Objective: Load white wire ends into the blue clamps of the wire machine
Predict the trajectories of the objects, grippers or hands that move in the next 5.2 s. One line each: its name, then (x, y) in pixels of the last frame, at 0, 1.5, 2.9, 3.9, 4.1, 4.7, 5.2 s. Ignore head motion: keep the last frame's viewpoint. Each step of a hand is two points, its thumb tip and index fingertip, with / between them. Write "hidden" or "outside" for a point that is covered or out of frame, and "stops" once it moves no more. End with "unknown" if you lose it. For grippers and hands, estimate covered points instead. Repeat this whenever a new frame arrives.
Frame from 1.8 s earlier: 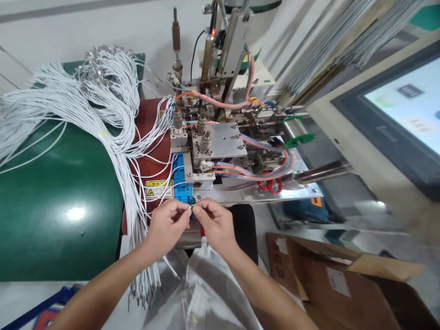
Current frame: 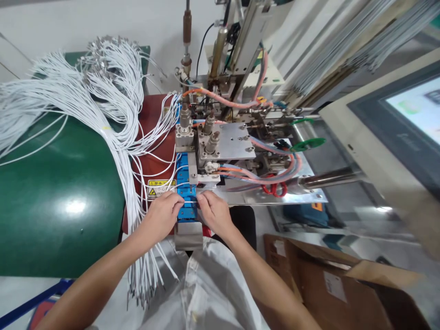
white wire: (187, 202) (182, 185) stops
white wire: hidden (202, 219) (151, 227) (165, 245) (167, 251) (178, 251) (175, 251)
bundle of white wires: (107, 135) (107, 135) (106, 139) (106, 141) (104, 144) (108, 134) (108, 134)
left hand: (180, 202)/(184, 206) (201, 220)/(206, 214) (129, 209)/(112, 188) (132, 214)/(119, 193) (141, 221)/(147, 210) (160, 234)/(160, 221) (158, 236)/(169, 231)
right hand: (200, 197)/(201, 207) (213, 215)/(209, 216) (158, 230)/(149, 218) (155, 213)/(153, 212) (162, 220)/(156, 211) (182, 259)/(183, 262) (182, 262)/(182, 268)

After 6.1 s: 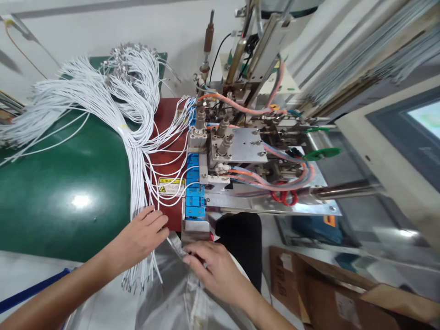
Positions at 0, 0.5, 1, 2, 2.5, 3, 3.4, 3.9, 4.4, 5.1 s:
white wire: (173, 246) (222, 218) (215, 206) (209, 201) (208, 203) (207, 201) (208, 202) (202, 201) (199, 201) (198, 200)
left hand: (161, 233)/(167, 233) (203, 221)/(212, 210) (206, 213)/(214, 208) (206, 205)/(209, 209) (203, 208)/(206, 211) (202, 207)/(203, 208) (203, 208)/(205, 199) (191, 205)/(195, 205) (184, 201)/(190, 203) (184, 204)/(188, 205)
right hand: (189, 255)/(183, 253) (236, 225)/(231, 220) (220, 207)/(217, 211) (212, 202)/(209, 207) (214, 205)/(211, 210) (212, 202)/(211, 212) (212, 203)/(211, 208) (214, 202)/(211, 207) (211, 201)/(208, 207) (209, 195)/(211, 209)

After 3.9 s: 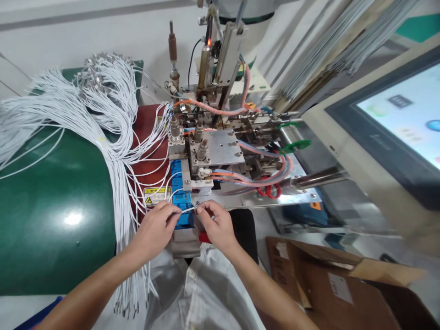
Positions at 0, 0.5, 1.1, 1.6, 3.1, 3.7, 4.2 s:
white wire: (187, 210) (186, 209) (184, 209) (177, 191) stops
white wire: hidden hidden hidden (163, 246) (196, 215) (190, 227) (192, 216)
left hand: (177, 214)/(182, 214) (171, 211)/(177, 211) (171, 215)/(176, 214) (149, 248)/(163, 254) (194, 217)/(198, 222) (187, 228)/(192, 235) (188, 221)/(192, 222)
right hand: (200, 208)/(198, 214) (198, 207)/(196, 213) (195, 201)/(199, 215) (222, 196)/(215, 210) (203, 216)/(200, 222) (196, 224)/(195, 231) (198, 214)/(196, 219)

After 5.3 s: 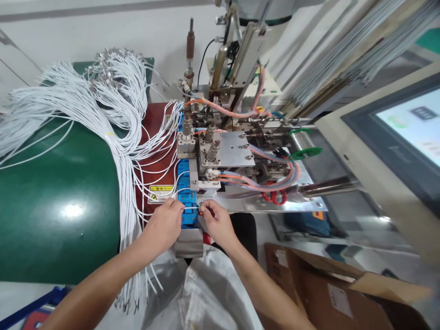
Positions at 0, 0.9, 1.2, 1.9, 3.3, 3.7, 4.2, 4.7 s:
white wire: (190, 208) (191, 208) (191, 208) (184, 190) stops
white wire: hidden hidden hidden (150, 256) (202, 215) stops
left hand: (179, 209)/(185, 211) (178, 211)/(184, 212) (175, 217)/(183, 214) (146, 249)/(152, 252) (194, 229)/(202, 215) (193, 219)/(200, 217) (195, 219)/(196, 233) (194, 220)/(200, 225)

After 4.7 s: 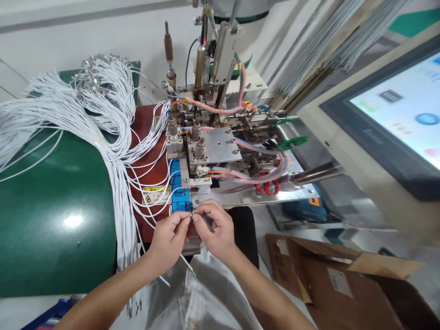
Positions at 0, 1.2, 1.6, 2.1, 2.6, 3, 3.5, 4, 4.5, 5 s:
white wire: (191, 215) (190, 216) (184, 208) (184, 207) (183, 208) (176, 189) stops
white wire: (188, 265) (188, 265) (188, 265) (188, 265) (188, 265) (188, 265) (189, 250) (199, 218) (197, 214) (193, 213)
left hand: (188, 219)/(194, 223) (184, 221)/(191, 219) (170, 215)/(181, 210) (167, 214)/(179, 211) (169, 215)/(178, 211) (160, 214)/(173, 202) (178, 244)/(174, 246) (195, 227)/(200, 215) (194, 219)/(198, 218) (190, 218)/(192, 218)
right hand: (196, 215)/(196, 219) (196, 216)/(194, 220) (197, 206)/(196, 211) (196, 203)/(196, 211) (194, 200)/(199, 213) (220, 192)/(213, 204) (220, 202)/(212, 214) (204, 215)/(202, 218) (202, 215)/(200, 219) (198, 213)/(196, 219)

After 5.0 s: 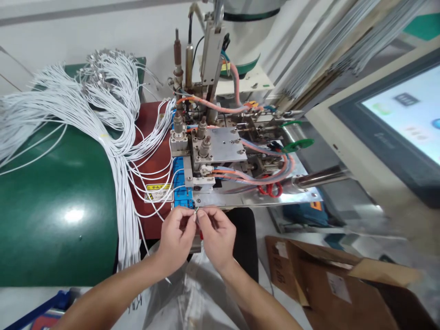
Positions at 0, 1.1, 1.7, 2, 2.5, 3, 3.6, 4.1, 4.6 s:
white wire: (195, 212) (192, 213) (187, 208) (187, 206) (187, 205) (188, 205) (190, 205) (186, 205) (179, 189)
white wire: hidden (163, 274) (163, 274) (163, 274) (163, 274) (163, 274) (163, 274) (163, 274) (174, 265)
left hand: (192, 216)/(194, 216) (189, 217)/(190, 218) (177, 210)/(182, 211) (175, 209)/(180, 210) (175, 208)/(183, 212) (173, 210)/(183, 209) (171, 213)/(188, 206) (172, 216)/(181, 209) (162, 254)/(162, 259)
right hand: (201, 212)/(198, 217) (198, 211)/(197, 214) (200, 206)/(197, 210) (200, 207)/(198, 211) (201, 200)/(198, 207) (198, 200)/(198, 209) (197, 197)/(200, 211) (205, 193)/(205, 206) (228, 198)/(221, 212)

